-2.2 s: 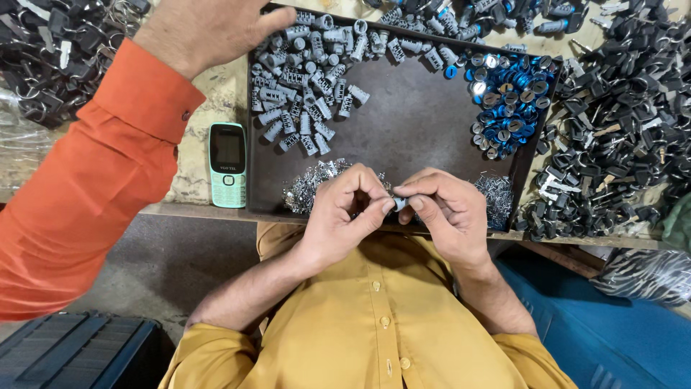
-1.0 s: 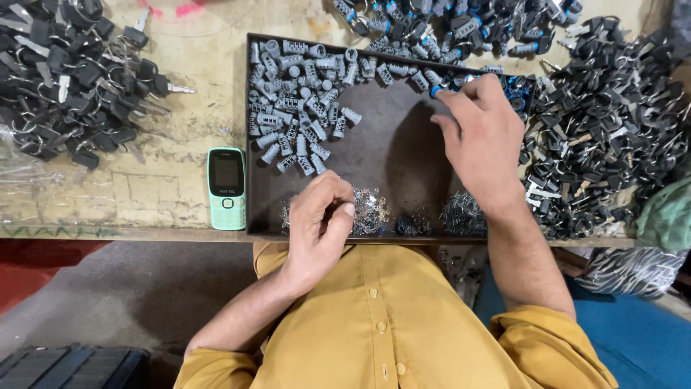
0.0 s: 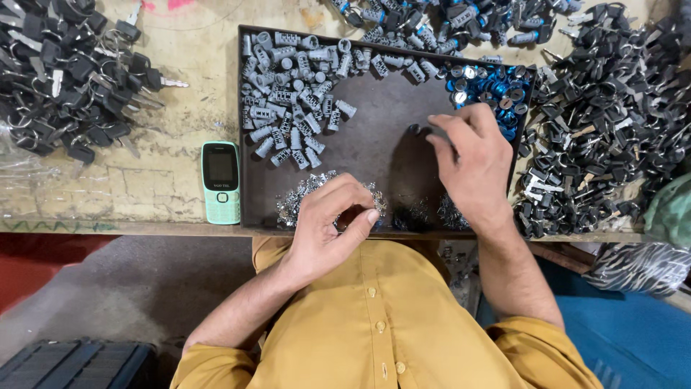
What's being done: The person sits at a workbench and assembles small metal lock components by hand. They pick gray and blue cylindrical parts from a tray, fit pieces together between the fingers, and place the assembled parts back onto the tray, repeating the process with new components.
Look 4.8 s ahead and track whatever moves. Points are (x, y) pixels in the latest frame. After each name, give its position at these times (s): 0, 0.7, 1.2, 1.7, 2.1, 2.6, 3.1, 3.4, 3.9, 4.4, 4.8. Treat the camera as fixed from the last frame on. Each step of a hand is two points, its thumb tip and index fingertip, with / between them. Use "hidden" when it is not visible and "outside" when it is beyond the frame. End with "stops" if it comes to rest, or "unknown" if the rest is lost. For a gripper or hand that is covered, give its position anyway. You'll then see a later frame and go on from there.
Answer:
gray lock cylinder: hidden (386, 213) (377, 210) (372, 214) hidden hidden hidden hidden hidden (366, 196) hidden
blue lock cap: (424, 132) (392, 208) (382, 210) (385, 213) (391, 202) (397, 209) (406, 211) (411, 211) (395, 197) (373, 197) (378, 195)
black-headed keys on a ring: hidden hidden hidden hidden (545, 180) (576, 179) (597, 173) (597, 191) (575, 201) (404, 203) (409, 208)
left hand: (374, 213)/(367, 210) (386, 224)/(382, 216) (379, 215)/(368, 203) (387, 218)/(389, 208) (391, 211)/(384, 199) (393, 228)/(388, 221) (402, 232)/(398, 225) (406, 228)/(407, 219) (396, 208)/(398, 197) (372, 209)/(372, 195) (371, 226)/(381, 210)
right hand: (433, 135)/(436, 118) (398, 218)/(392, 197) (390, 220)/(383, 204) (410, 228)/(411, 198) (530, 190)/(547, 175) (562, 183)/(570, 175) (579, 169)/(602, 165) (590, 177)/(607, 191) (551, 191)/(582, 188) (394, 212)/(394, 200) (400, 215)/(403, 198)

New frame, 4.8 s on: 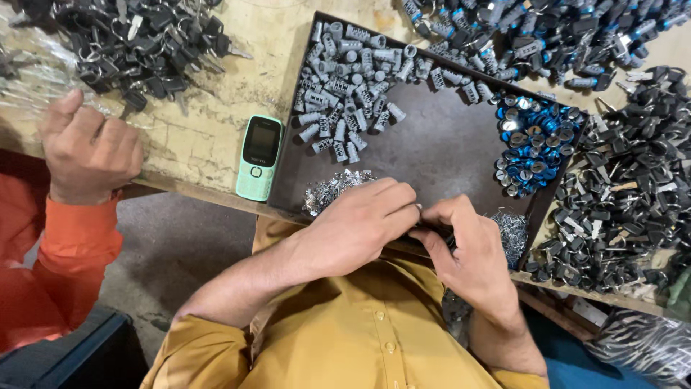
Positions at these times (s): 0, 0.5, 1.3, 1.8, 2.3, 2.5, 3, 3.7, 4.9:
blue lock cap: (402, 206) (409, 206) (414, 159) stops
black-headed keys on a ring: (432, 226) (439, 213) (434, 153) stops
left hand: (391, 234)/(407, 219) (394, 214)/(405, 196) (338, 184)/(337, 170) (343, 200)/(341, 191) (373, 223)/(369, 214) (379, 217)/(377, 204) (371, 240)/(371, 239) (373, 243)/(369, 243) (394, 236)/(389, 236)
right hand: (423, 230)/(432, 212) (422, 232)/(442, 184) (418, 177)/(415, 159) (390, 215)/(387, 201) (398, 220)/(396, 210) (398, 218)/(402, 206) (387, 256)/(398, 250) (379, 253)/(393, 250) (482, 224)/(493, 214)

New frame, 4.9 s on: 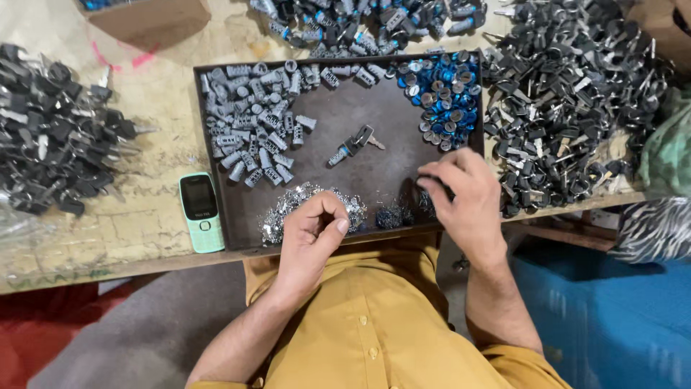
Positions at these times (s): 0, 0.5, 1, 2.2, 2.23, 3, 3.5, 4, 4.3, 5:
tiny wire spring: hidden hidden hidden hidden hidden hidden (473, 177) (405, 224) (391, 221) (384, 220)
left hand: (345, 223)/(341, 225) (350, 225)/(343, 227) (349, 225)/(340, 227) (375, 224)/(372, 227) (374, 225)/(372, 228) (376, 225)/(371, 227) (376, 226)/(370, 229) (389, 221)/(386, 225) (380, 217)/(379, 222) (375, 217)/(372, 219)
right hand: (424, 180)/(427, 167) (407, 186)/(404, 179) (414, 199)/(406, 188) (389, 223)/(390, 220) (390, 223)/(391, 220) (461, 197)/(459, 187) (478, 176)/(483, 175) (408, 222)/(415, 220) (391, 219)/(402, 218) (380, 220)/(395, 216)

